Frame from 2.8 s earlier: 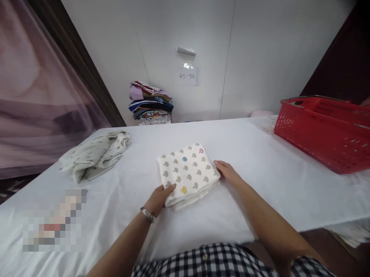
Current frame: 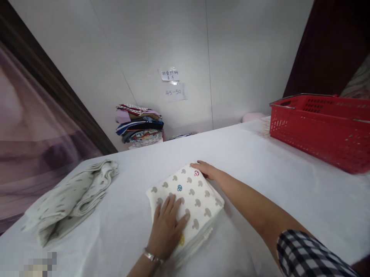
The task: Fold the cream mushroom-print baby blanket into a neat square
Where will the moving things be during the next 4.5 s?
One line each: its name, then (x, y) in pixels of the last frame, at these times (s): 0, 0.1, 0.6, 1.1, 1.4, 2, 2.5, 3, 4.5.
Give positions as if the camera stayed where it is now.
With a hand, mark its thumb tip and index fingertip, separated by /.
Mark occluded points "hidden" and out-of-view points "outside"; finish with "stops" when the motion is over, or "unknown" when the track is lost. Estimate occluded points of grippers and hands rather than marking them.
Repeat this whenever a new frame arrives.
cream mushroom-print baby blanket: (185, 206) (185, 206) (187, 210) (187, 210) (188, 208) (163, 198) (159, 196) stops
left hand: (182, 216)/(181, 199) (178, 207)/(177, 193) (172, 192)/(164, 182) (171, 192)/(164, 183) (162, 209)/(159, 206) (138, 192)/(136, 189) (178, 215)/(176, 201) (163, 196)/(165, 199) (188, 169)/(185, 174)
right hand: (190, 165)/(196, 161) (190, 166)/(197, 162) (184, 173)/(187, 159) (181, 178)/(184, 167) (205, 182)/(210, 174) (174, 226)/(184, 201) (193, 204)/(192, 194) (196, 180)/(193, 173) (194, 175)/(193, 174)

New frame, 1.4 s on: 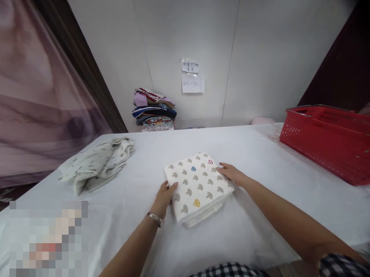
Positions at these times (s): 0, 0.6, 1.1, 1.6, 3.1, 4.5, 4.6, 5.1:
cream mushroom-print baby blanket: (198, 187) (179, 175) (176, 172) (175, 171) (174, 172) (178, 175) stops
left hand: (177, 183)/(173, 181) (157, 166)/(154, 163) (191, 189)/(190, 179) (180, 172)/(179, 176) (201, 155)/(197, 159) (187, 152)/(184, 148) (187, 152)/(184, 149) (191, 154)/(188, 150)
right hand: (216, 168)/(219, 163) (189, 196)/(195, 181) (204, 183)/(203, 177) (206, 166)/(204, 160) (205, 162)/(204, 161) (206, 161)/(206, 161) (207, 160)/(207, 161) (212, 162)/(210, 163)

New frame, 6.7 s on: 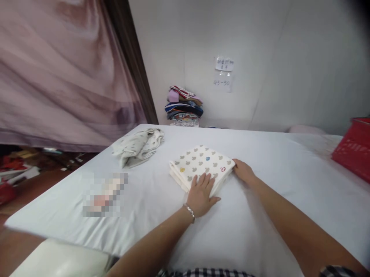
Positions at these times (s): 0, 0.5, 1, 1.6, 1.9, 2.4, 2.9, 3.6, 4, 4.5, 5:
cream mushroom-print baby blanket: (201, 167) (202, 168) (204, 170) (204, 169) (203, 169) (203, 169) (202, 172) (203, 174) (201, 175) (202, 163) (208, 163)
left hand: (220, 199)/(215, 180) (215, 193)/(213, 184) (177, 162)/(176, 164) (174, 167)/(173, 167) (173, 165)/(172, 166) (173, 167)/(172, 166) (174, 168)/(174, 163) (177, 165)/(176, 164) (176, 165)/(178, 165) (177, 151)/(176, 142) (184, 177)/(195, 169)
right hand: (235, 166)/(230, 165) (210, 166)/(212, 158) (212, 165)/(213, 159) (194, 186)/(192, 173) (200, 188)/(194, 181) (202, 196)/(194, 187) (199, 167)/(203, 156) (212, 157)/(214, 150) (204, 153)/(206, 147) (212, 140)/(209, 137) (232, 174)/(233, 160)

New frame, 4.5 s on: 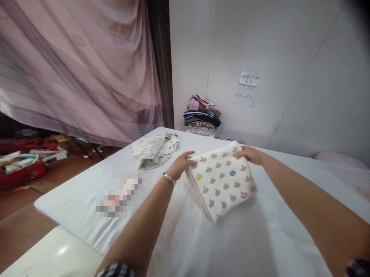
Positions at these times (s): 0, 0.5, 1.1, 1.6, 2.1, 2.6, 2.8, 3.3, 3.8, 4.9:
cream mushroom-print baby blanket: (221, 180) (229, 182) (230, 200) (230, 198) (230, 202) (229, 204) (230, 204) (229, 208) (230, 206) (231, 204)
left hand: (197, 163)/(196, 152) (202, 192)/(215, 186) (206, 221)/(214, 206) (206, 208)/(216, 194) (204, 221)/(217, 214) (199, 225)/(211, 209) (196, 226)/(209, 210) (193, 219)/(197, 216) (204, 224)/(201, 214) (203, 212)/(195, 201)
right hand: (234, 156)/(230, 152) (257, 200)/(258, 184) (268, 229)/(261, 212) (262, 230)/(261, 205) (272, 236)/(266, 210) (267, 236)/(267, 211) (269, 234)/(265, 210) (212, 230)/(207, 207) (232, 200)/(229, 187) (218, 229)/(211, 208)

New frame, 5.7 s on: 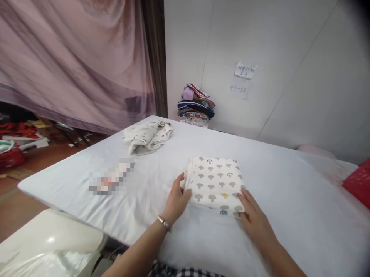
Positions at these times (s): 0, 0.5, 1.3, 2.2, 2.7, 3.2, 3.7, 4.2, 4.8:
cream mushroom-print baby blanket: (215, 184) (216, 188) (216, 190) (215, 192) (217, 187) (206, 165) (210, 165) (213, 176) (212, 173)
left hand: (187, 191)/(183, 176) (186, 192)/(185, 178) (197, 158)/(194, 160) (200, 163)/(195, 166) (201, 160)/(198, 159) (190, 156)/(193, 158) (193, 159)/(194, 159) (197, 173)/(192, 170) (183, 168)/(195, 173)
right hand: (245, 211)/(238, 194) (248, 221)/(243, 201) (233, 165)/(235, 161) (240, 178)/(248, 174) (238, 174)/(244, 165) (217, 155)/(217, 151) (234, 179)/(230, 165) (243, 181)/(235, 171) (190, 185)/(192, 167)

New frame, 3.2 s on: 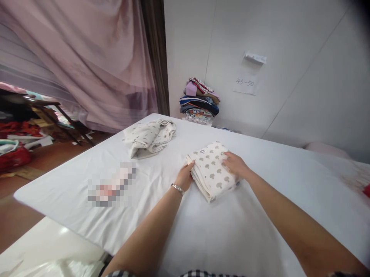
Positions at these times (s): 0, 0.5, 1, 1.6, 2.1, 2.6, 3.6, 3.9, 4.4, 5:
cream mushroom-print baby blanket: (213, 170) (217, 170) (220, 183) (221, 182) (222, 183) (219, 183) (219, 182) (219, 183) (219, 183) (217, 178)
left hand: (196, 161)/(199, 163) (199, 164)/(199, 163) (204, 181)/(198, 176) (189, 174)/(201, 180) (195, 172)/(196, 176) (195, 178)/(191, 178) (189, 177)/(186, 169) (191, 177)/(186, 168) (192, 178)/(184, 169) (192, 174)/(183, 168)
right hand: (225, 159)/(224, 153) (244, 185)/(239, 169) (254, 188)/(245, 176) (197, 196)/(199, 175) (207, 184)/(205, 168) (202, 182)/(198, 168) (198, 186)/(194, 174) (195, 182)/(197, 173) (203, 176)/(200, 170) (200, 204)/(195, 188)

